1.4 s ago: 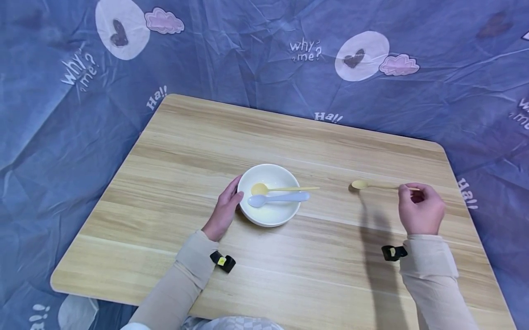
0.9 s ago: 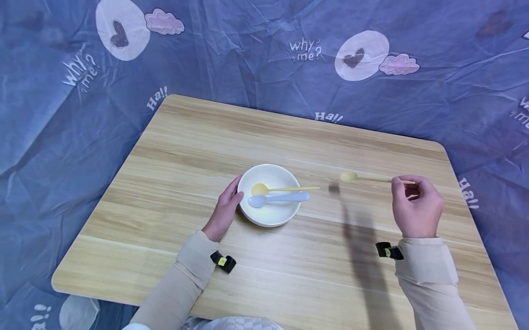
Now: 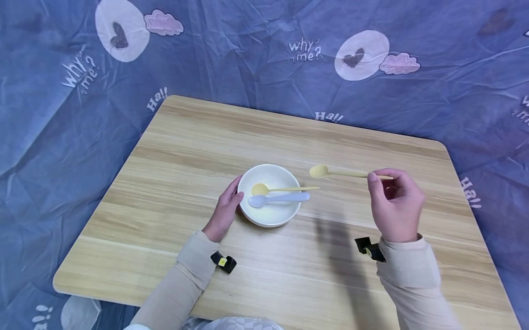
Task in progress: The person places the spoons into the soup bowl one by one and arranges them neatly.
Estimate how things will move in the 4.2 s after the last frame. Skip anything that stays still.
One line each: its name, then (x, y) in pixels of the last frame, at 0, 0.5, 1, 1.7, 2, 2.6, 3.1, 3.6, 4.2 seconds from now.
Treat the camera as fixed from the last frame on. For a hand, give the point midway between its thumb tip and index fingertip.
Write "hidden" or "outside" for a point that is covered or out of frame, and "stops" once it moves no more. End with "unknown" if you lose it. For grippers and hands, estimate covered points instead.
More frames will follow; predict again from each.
yellow long-handled spoon: (350, 173) (332, 183) (317, 192) (303, 201) (293, 204) (285, 210) (281, 210) stops
right hand: (382, 175) (361, 184) (343, 193) (328, 201) (318, 204) (308, 209) (306, 214) stops

